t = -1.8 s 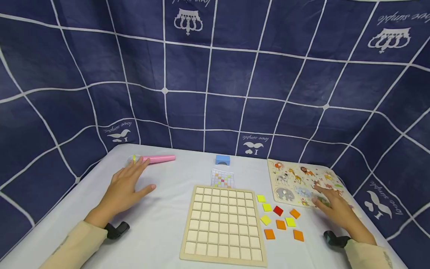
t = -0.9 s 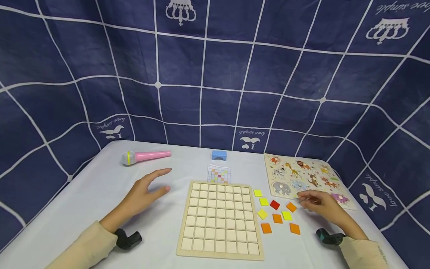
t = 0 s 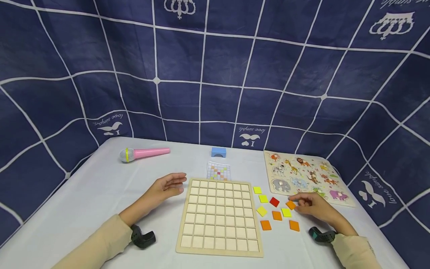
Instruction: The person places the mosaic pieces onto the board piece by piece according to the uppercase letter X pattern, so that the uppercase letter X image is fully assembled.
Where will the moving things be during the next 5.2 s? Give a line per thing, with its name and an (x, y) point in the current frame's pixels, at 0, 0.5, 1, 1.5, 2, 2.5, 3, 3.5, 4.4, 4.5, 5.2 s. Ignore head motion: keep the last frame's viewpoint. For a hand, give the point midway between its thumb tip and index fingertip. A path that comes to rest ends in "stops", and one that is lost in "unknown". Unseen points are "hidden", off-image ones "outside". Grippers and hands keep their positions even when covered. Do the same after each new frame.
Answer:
orange square tile: (291, 205) (292, 207) (291, 204) (283, 203) (276, 202) (268, 198) (259, 195) (248, 193) (230, 188) (228, 188) (216, 185)
left hand: (181, 184) (183, 192) (184, 198) (184, 202) (184, 203) unknown
right hand: (292, 207) (295, 210) (294, 209) (285, 208) (277, 207) (269, 204) (260, 200) (250, 197) (230, 193) (228, 192) (215, 190)

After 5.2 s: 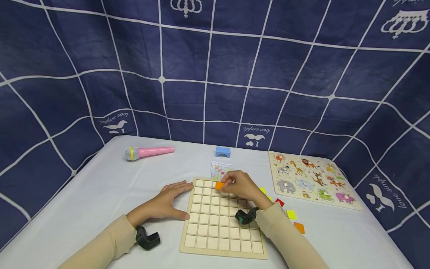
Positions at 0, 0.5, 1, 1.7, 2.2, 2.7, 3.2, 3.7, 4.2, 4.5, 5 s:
orange square tile: (220, 185) (211, 189) (207, 191) stops
right hand: (219, 191) (211, 193) (207, 195) (214, 195) (224, 195) (248, 191) (262, 197) (269, 204) stops

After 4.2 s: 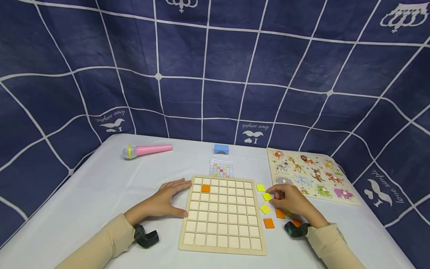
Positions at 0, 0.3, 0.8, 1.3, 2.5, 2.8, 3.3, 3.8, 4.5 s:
yellow square tile: (267, 197) (267, 197) (265, 197) (255, 193) (241, 192) stops
right hand: (268, 202) (269, 203) (266, 202) (256, 199) (241, 196) (242, 196) (245, 195) (257, 198) (270, 219)

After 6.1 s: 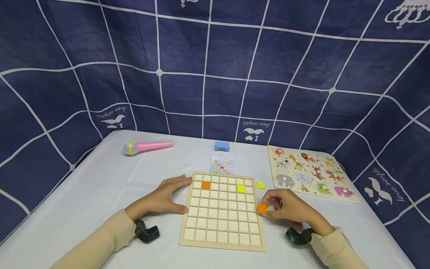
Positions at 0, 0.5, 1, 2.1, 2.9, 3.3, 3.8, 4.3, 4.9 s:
orange square tile: (262, 208) (248, 201) (237, 195) (218, 193) (214, 193) stops
right hand: (264, 214) (249, 207) (237, 200) (217, 197) (214, 198) (217, 196) (229, 192) (248, 186) (261, 183)

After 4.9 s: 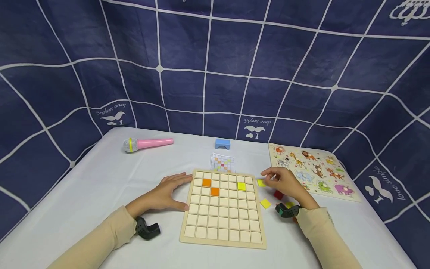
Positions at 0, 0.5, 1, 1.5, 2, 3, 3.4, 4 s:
yellow square tile: (261, 182) (261, 182) (262, 183) (255, 182) (245, 188) (236, 192) stops
right hand: (262, 181) (263, 185) (264, 188) (257, 187) (246, 193) (237, 196) stops

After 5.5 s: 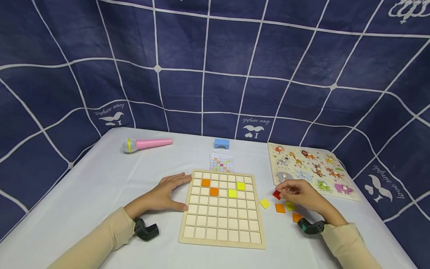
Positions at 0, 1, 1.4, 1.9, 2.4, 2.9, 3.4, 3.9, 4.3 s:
red square tile: (277, 194) (277, 195) (277, 195) (273, 192) (263, 190) (251, 192) (242, 193) (232, 196) (227, 200)
right hand: (279, 195) (278, 198) (279, 200) (274, 197) (264, 195) (253, 197) (243, 198) (233, 201) (228, 205)

